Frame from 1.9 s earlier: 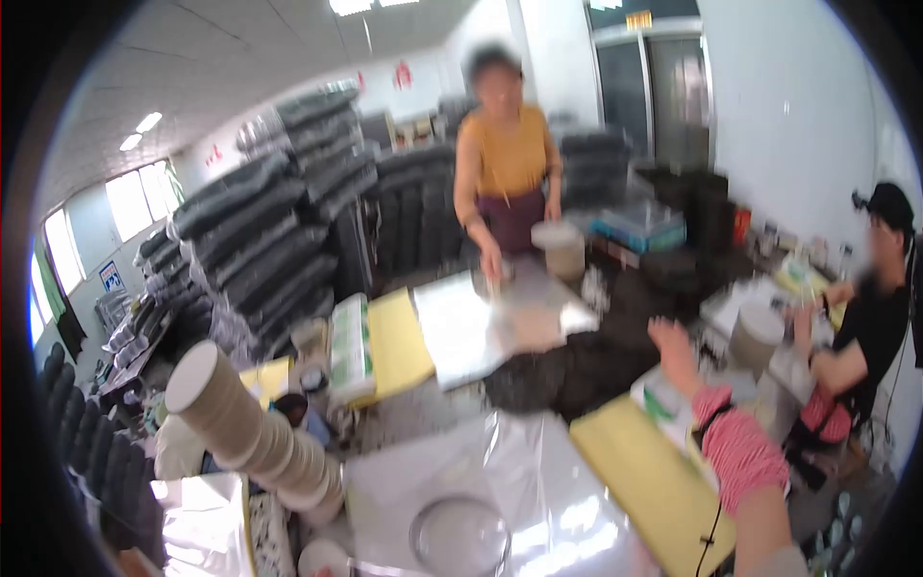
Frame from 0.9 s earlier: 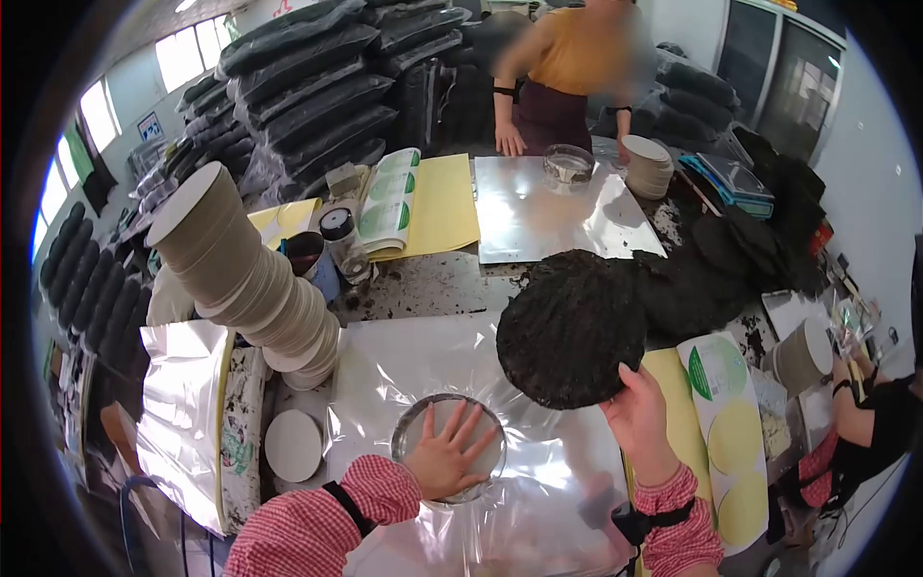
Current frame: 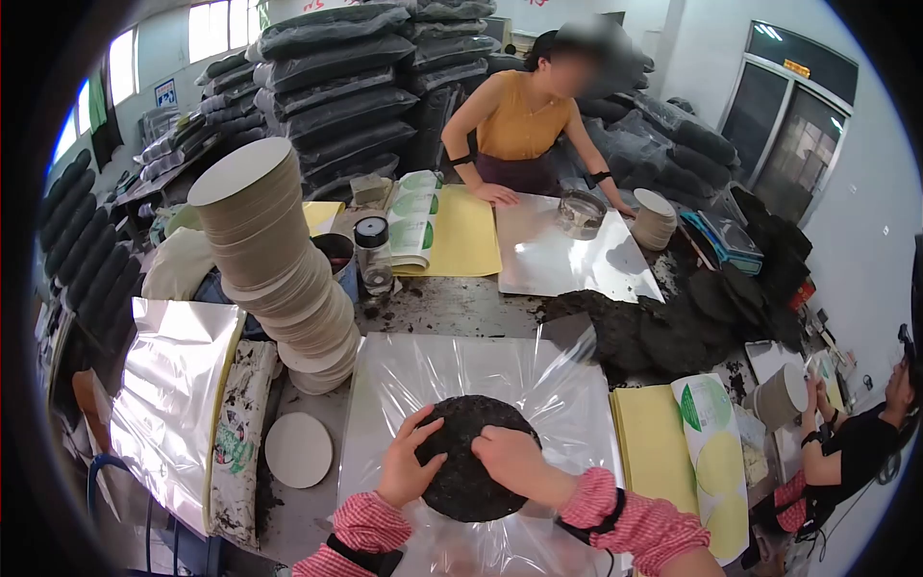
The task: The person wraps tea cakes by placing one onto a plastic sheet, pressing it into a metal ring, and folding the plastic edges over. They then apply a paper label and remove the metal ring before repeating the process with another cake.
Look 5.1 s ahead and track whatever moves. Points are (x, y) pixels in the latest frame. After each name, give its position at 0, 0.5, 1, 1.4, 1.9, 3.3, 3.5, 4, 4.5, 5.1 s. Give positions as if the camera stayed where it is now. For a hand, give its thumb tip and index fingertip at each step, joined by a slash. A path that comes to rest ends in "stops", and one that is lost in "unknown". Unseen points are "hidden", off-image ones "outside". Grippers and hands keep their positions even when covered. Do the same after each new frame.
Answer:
dark round tea cake: (477, 457) (485, 465) (476, 467) (470, 462) (473, 464) (481, 476) stops
clear plastic sheet: (477, 447) (477, 447) (477, 447) (477, 447) (477, 447) (502, 458) (489, 458) (480, 472) stops
left hand: (443, 461)/(442, 423) (455, 475)/(456, 433) (458, 479)/(458, 451) (481, 508)/(458, 501) (365, 531)/(369, 512) (499, 484)/(487, 448) (503, 486)/(482, 453) (503, 494)/(496, 449) (507, 497)/(497, 447) (510, 495)/(501, 444)
right hand: (479, 459)/(477, 444) (464, 501)/(465, 438) (469, 486)/(466, 442) (489, 492)/(506, 490) (457, 498)/(431, 458) (547, 463)/(547, 431) (514, 476)/(493, 448) (503, 482)/(502, 474) (530, 469)/(530, 467) (685, 412)/(697, 407)

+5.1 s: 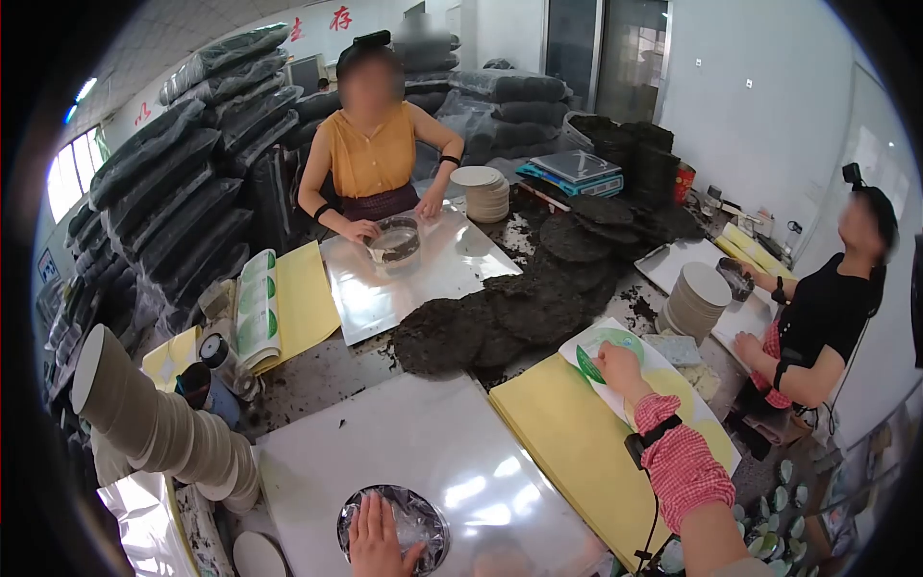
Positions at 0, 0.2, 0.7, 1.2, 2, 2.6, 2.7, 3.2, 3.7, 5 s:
metal ring: (394, 531) (394, 531) (394, 531) (394, 531) (394, 531) outside outside outside outside (388, 519)
clear plastic sheet: hidden hidden hidden hidden hidden (341, 545) (341, 545) (380, 531) (378, 530) (392, 510)
round green paper label: (609, 355) (610, 353) (593, 354) (386, 518) (376, 532) hidden hidden hidden hidden hidden
left hand: (421, 542)/(384, 501) (422, 544)/(384, 506) (424, 544)/(384, 505) (416, 538)/(395, 506) (345, 544)/(328, 522) outside outside outside outside unknown
right hand: (589, 370)/(601, 359) (588, 369)/(602, 359) (591, 354)/(604, 350) (423, 557)/(410, 505) (375, 570)/(346, 528) outside outside outside outside unknown

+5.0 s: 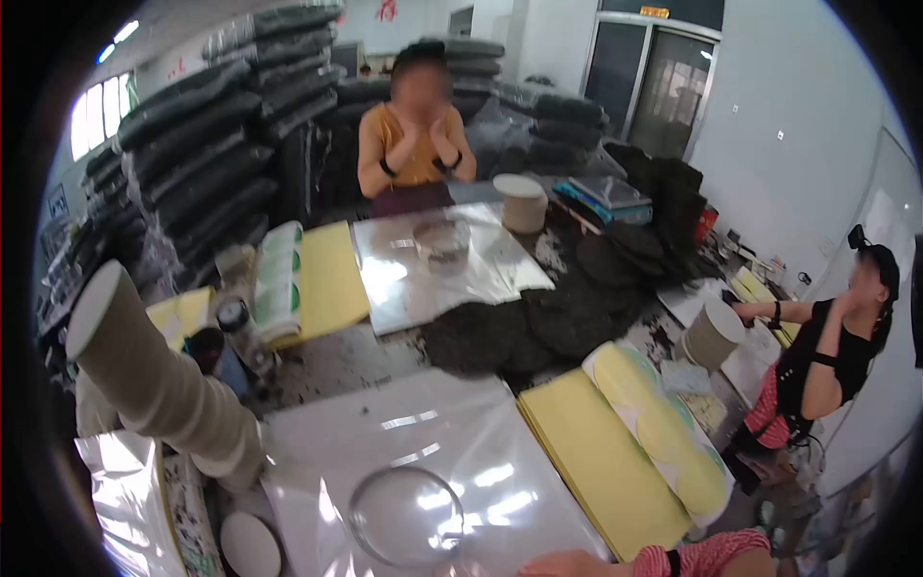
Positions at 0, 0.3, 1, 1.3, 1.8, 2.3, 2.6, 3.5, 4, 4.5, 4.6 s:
dark round tea cake: hidden hidden (581, 317) (571, 321) (579, 310) (404, 510) (403, 517) stops
clear plastic sheet: (411, 490) (411, 490) (411, 490) (411, 490) (411, 490) (411, 490) (411, 490) (411, 490) (411, 490) (412, 517) (412, 516)
cardboard disc: (251, 545) (251, 545) (251, 545) (314, 546) (406, 514) hidden hidden hidden hidden hidden hidden

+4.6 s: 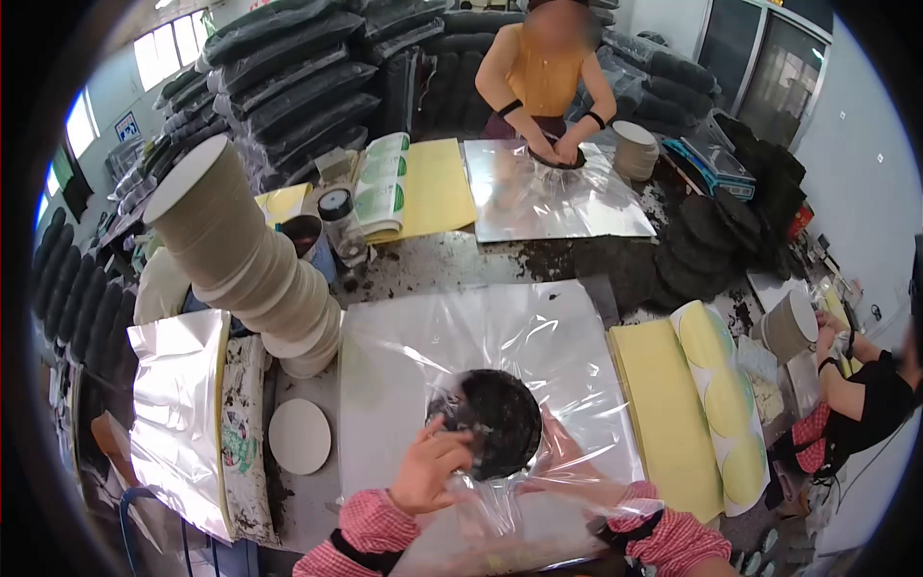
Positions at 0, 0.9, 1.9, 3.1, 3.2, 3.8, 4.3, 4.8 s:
clear plastic sheet: (483, 424) (467, 406) (475, 430) stops
round green paper label: hidden hidden hidden (753, 467) (826, 444) (519, 420) (534, 404) (481, 423)
left hand: (474, 486)/(459, 450) (472, 421)/(433, 387) (490, 449)/(494, 413) (490, 451)/(494, 413) (491, 455)/(493, 413) (497, 447)/(487, 408) (504, 448)/(486, 407) (482, 443)/(463, 397)
right hand: (524, 484)/(547, 404) (490, 419)/(466, 384) (734, 378)/(746, 387) (778, 469)/(778, 466) (840, 447)/(836, 441) (521, 471)/(531, 419) (555, 437)/(554, 393) (472, 431)/(472, 380)

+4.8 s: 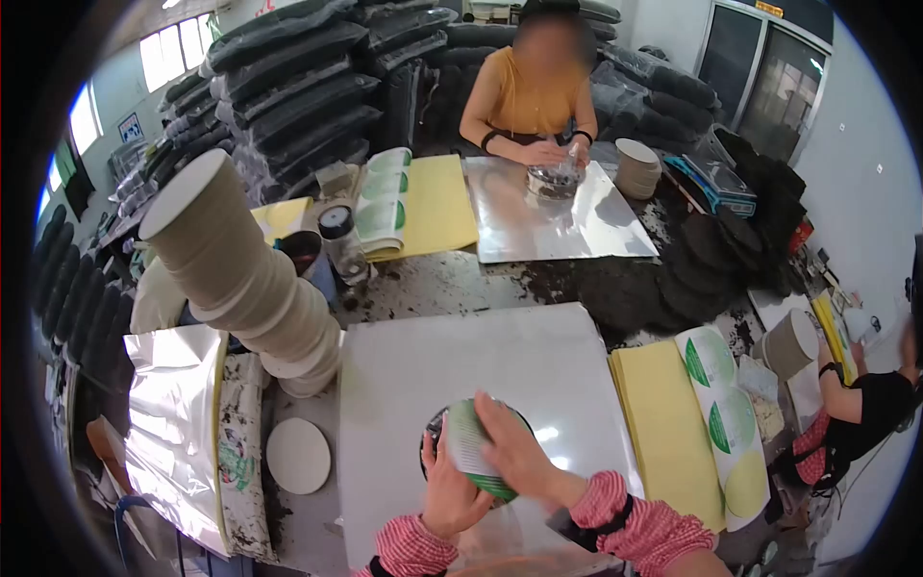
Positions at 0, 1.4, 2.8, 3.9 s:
metal ring: (477, 454) (489, 522) (476, 448) (476, 448)
dark round tea cake: (620, 299) (620, 299) (620, 299) (588, 307)
clear plastic sheet: hidden (460, 457) (479, 437) (479, 437)
cardboard disc: (297, 456) (297, 456) (297, 451) (477, 449)
left hand: (485, 469)/(466, 424) outside/(387, 573) (323, 484)/(296, 457) (504, 465)/(509, 426)
right hand: (475, 458)/(476, 407) (521, 573)/(516, 525) outside (627, 360)/(617, 339)

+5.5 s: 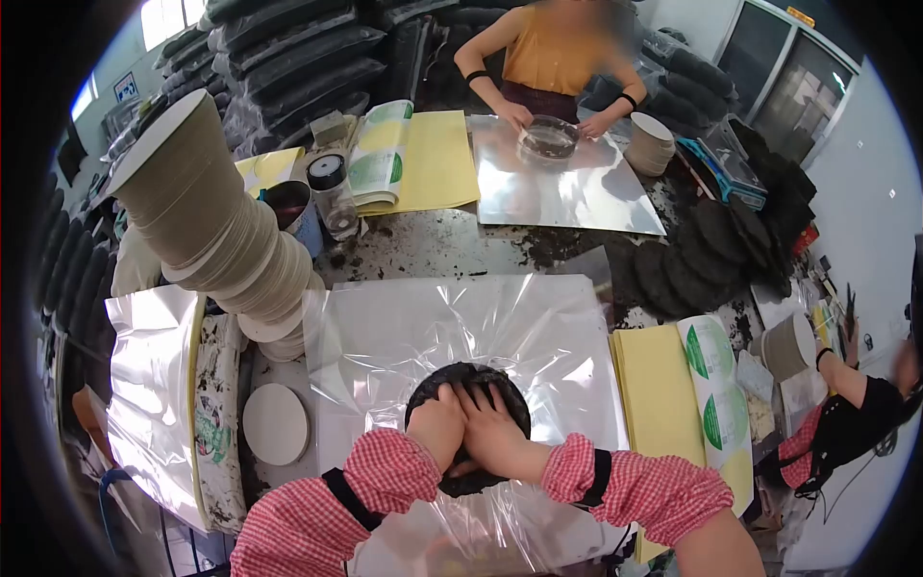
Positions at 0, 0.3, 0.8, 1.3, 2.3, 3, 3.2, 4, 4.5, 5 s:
dark round tea cake: (467, 427) (466, 428) (463, 429) (463, 429) (467, 434) (454, 458) stops
clear plastic sheet: (467, 418) (467, 418) (467, 418) (467, 418) (467, 418) (457, 433) (455, 427) (434, 425) (460, 453) (452, 453)
left hand: (448, 446)/(439, 402) (465, 493)/(463, 472) (468, 483)/(457, 467) (469, 474)/(461, 460) (315, 444)/(304, 421) (471, 518)/(445, 477) (457, 478)/(445, 471) (462, 461)/(406, 411) (467, 478)/(450, 425) (483, 482)/(472, 434)
right hand: (454, 465)/(448, 396) (484, 465)/(496, 453) (575, 330)/(585, 316) (524, 244)/(537, 236) (454, 474)/(435, 459) (620, 401)/(633, 376) (540, 471)/(568, 402) (475, 410)/(460, 381) (463, 485)/(447, 461) (480, 457)/(477, 449)

